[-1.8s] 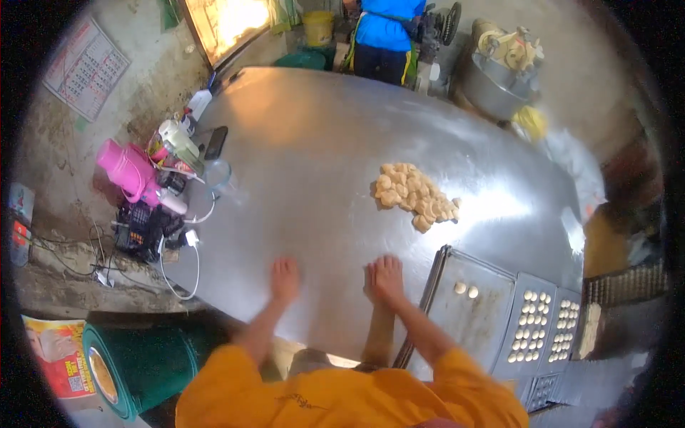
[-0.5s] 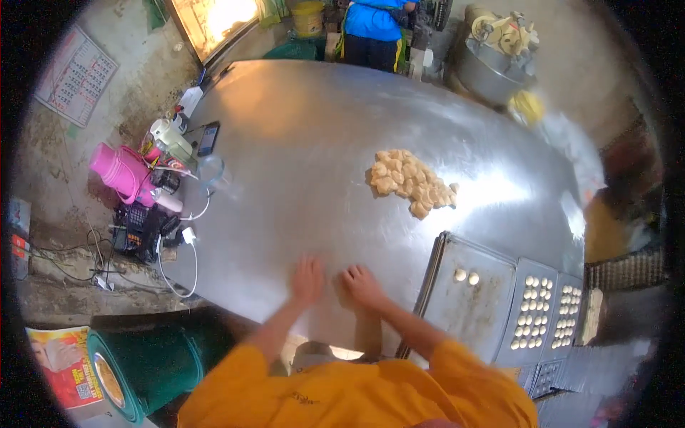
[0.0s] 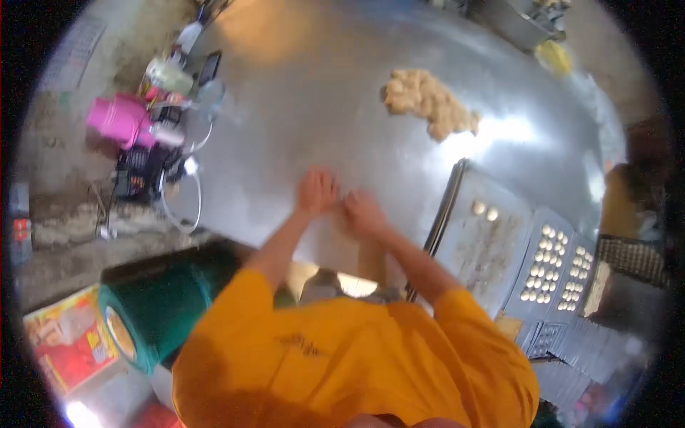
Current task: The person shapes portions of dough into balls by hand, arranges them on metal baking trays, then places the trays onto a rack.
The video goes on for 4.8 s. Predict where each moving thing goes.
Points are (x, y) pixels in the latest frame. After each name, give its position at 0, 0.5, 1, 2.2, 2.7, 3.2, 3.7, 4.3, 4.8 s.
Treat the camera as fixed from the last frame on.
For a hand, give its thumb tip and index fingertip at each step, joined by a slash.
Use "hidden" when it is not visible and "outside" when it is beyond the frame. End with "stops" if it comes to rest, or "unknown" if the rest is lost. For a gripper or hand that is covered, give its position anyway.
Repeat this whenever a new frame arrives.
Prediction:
dough ball: hidden (412, 176) (479, 212) stops
dough ball: hidden (457, 209) (497, 214) (493, 217) stops
left hand: (335, 184)/(327, 175) (426, 192)/(424, 181) (495, 196)/(493, 185) (404, 152)/(400, 142) (306, 186)/(303, 182) (317, 170)/(314, 168) (317, 175)/(314, 172) (303, 167)/(303, 160) (303, 192)/(302, 186)
right hand: (355, 210)/(354, 206) (462, 221)/(468, 211) (506, 221)/(513, 214) (439, 129)/(434, 132) (401, 180)/(409, 177) (379, 169)/(382, 164) (366, 183)/(367, 180) (386, 182)/(384, 173) (391, 198)/(392, 194)

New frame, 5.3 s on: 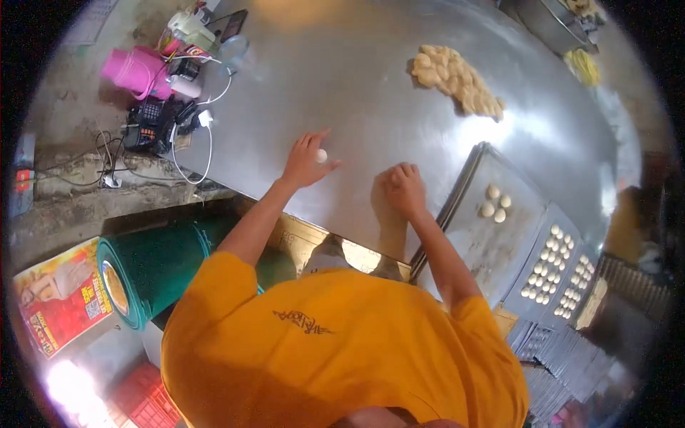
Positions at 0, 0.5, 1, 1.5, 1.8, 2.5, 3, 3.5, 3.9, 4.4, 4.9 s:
dough ball: (492, 192) (492, 192) (502, 181) (496, 172) stops
dough ball: (505, 201) (505, 201) (512, 189) (506, 181) stops
dough ball: (487, 210) (487, 210) (487, 210) (491, 199) (494, 192) (490, 185) stops
dough ball: (500, 215) (500, 215) (500, 215) (500, 202) (504, 199) stops
dough ball: (321, 156) (484, 205) stops
dough ball: (392, 178) (496, 216) stops
dough ball: hidden hidden hidden hidden hidden hidden (409, 114) (362, 173) (410, 142) hidden hidden
small dough scrap: hidden hidden hidden hidden hidden hidden hidden (495, 117) (514, 165) (397, 111) (397, 111)
left hand: (337, 155)/(328, 135) (493, 216)/(496, 206) (512, 186)/(510, 178) (505, 206)/(505, 198) (508, 202)/(506, 193) (486, 149)/(480, 144) (413, 110)/(412, 114) (364, 147)/(370, 161) (413, 116)/(421, 132) (338, 159)/(336, 155) (352, 144)/(352, 148)
right hand: (390, 176)/(393, 174) (499, 227)/(507, 220) (517, 194)/(521, 188) (509, 208)/(512, 201) (512, 206)/(515, 199) (513, 236)/(519, 231) (496, 197)/(498, 195) (490, 118)/(493, 118) (515, 160)/(508, 162) (482, 97)/(481, 96) (472, 136)/(469, 136)

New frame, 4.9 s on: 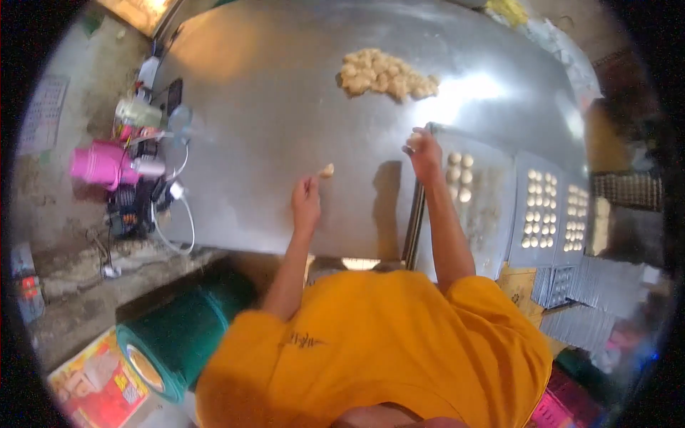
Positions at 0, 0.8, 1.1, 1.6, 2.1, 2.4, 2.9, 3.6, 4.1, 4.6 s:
dough ball: hidden (334, 192) (275, 172) hidden hidden hidden hidden hidden (320, 192) (468, 213)
dough ball: (413, 140) (367, 185) hidden hidden hidden hidden hidden hidden (383, 212) (473, 216)
left hand: (315, 178)/(317, 181) (350, 192)/(347, 187) (292, 166)/(289, 165) (291, 173)/(288, 167) (299, 146)/(294, 145) (304, 186)/(301, 184) (314, 176)/(312, 177) (297, 217)/(296, 215) (333, 195)/(326, 180) (462, 219)/(461, 211)
right hand: (423, 133)/(420, 134) (359, 183)/(351, 180) (362, 163)/(360, 163) (372, 166)/(376, 160) (363, 159)/(365, 156) (360, 194)/(360, 189) (346, 190)/(344, 182) (369, 226)/(368, 219) (385, 216)/(384, 208) (471, 223)/(474, 214)

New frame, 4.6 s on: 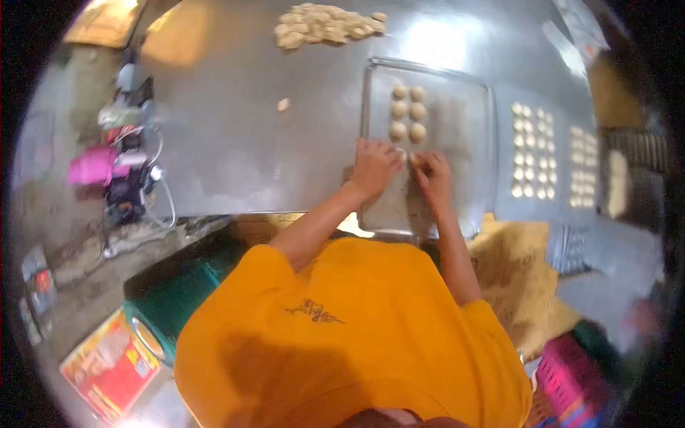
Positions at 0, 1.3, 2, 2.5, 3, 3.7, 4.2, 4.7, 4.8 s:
dough ball: hidden hidden hidden hidden hidden hidden (238, 162) (385, 172) (399, 170)
dough ball: hidden (331, 51) hidden hidden hidden hidden hidden (406, 178) (413, 173)
left hand: (400, 164)/(398, 155) (250, 174)/(252, 178) (247, 172)/(245, 171) (251, 168)/(251, 165) (263, 154)/(260, 150) (235, 164)/(232, 159) (242, 157)/(229, 144) (381, 177)/(379, 167) (400, 180)/(397, 169)
right hand: (420, 170)/(421, 159) (327, 51)/(332, 42) (306, 157)/(307, 151) (294, 170)/(293, 161) (290, 159)/(291, 154) (303, 161)/(301, 154) (295, 161)/(299, 159) (405, 188)/(410, 177) (417, 184)/(422, 175)

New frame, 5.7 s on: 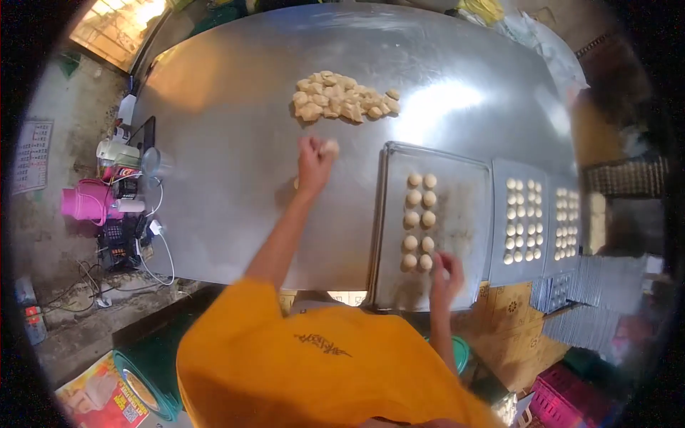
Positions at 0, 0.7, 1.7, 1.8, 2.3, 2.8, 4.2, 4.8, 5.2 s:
dough ball: (329, 148) hidden hidden hidden hidden hidden (409, 282) stops
dough ball: hidden (338, 108) hidden hidden hidden hidden (426, 278) stops
left hand: (329, 148)/(323, 144) (254, 245)/(254, 244) (250, 211)/(247, 207) (235, 211)/(234, 208) (223, 218)/(226, 220) (226, 227)/(225, 224) (395, 248)/(392, 238) (304, 155)/(301, 155) (298, 251)/(295, 252)
right hand: (436, 255)/(439, 252) (339, 107)/(342, 105) (296, 210)/(294, 204) (305, 203)/(305, 199) (311, 222)/(310, 216) (319, 228)/(317, 221) (440, 284)/(443, 277) (409, 248)/(411, 244) (313, 116)/(318, 110)

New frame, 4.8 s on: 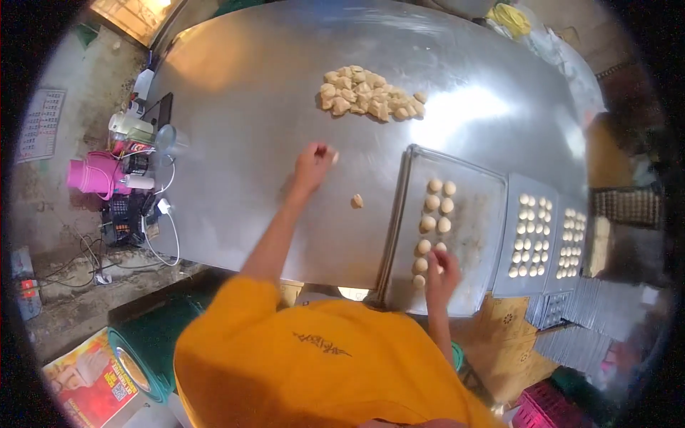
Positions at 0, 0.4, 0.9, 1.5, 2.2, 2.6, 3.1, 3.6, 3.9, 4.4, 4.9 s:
dough ball: (332, 156) hidden hidden hidden hidden hidden (320, 197) (479, 198) (474, 207) stops
dough ball: hidden (347, 118) hidden hidden hidden hidden (379, 236) (495, 205) (490, 209) stops
left hand: (335, 151)/(331, 150) (322, 246)/(318, 247) (275, 209)/(273, 203) (248, 216)/(244, 212) (280, 230)/(280, 227) (292, 244)/(288, 244) (330, 205)/(327, 194) (492, 196)/(488, 191) (416, 125)/(412, 118) (338, 218)/(337, 219) (262, 216)/(258, 214)
right hand: (433, 252)/(435, 249) (346, 113)/(351, 107) (328, 230)/(335, 227) (328, 232)/(328, 228) (314, 256)/(312, 249) (329, 273)/(324, 261) (385, 246)/(384, 235) (499, 203)/(503, 198) (500, 251)/(501, 250) (417, 112)/(418, 100) (322, 228)/(323, 224)

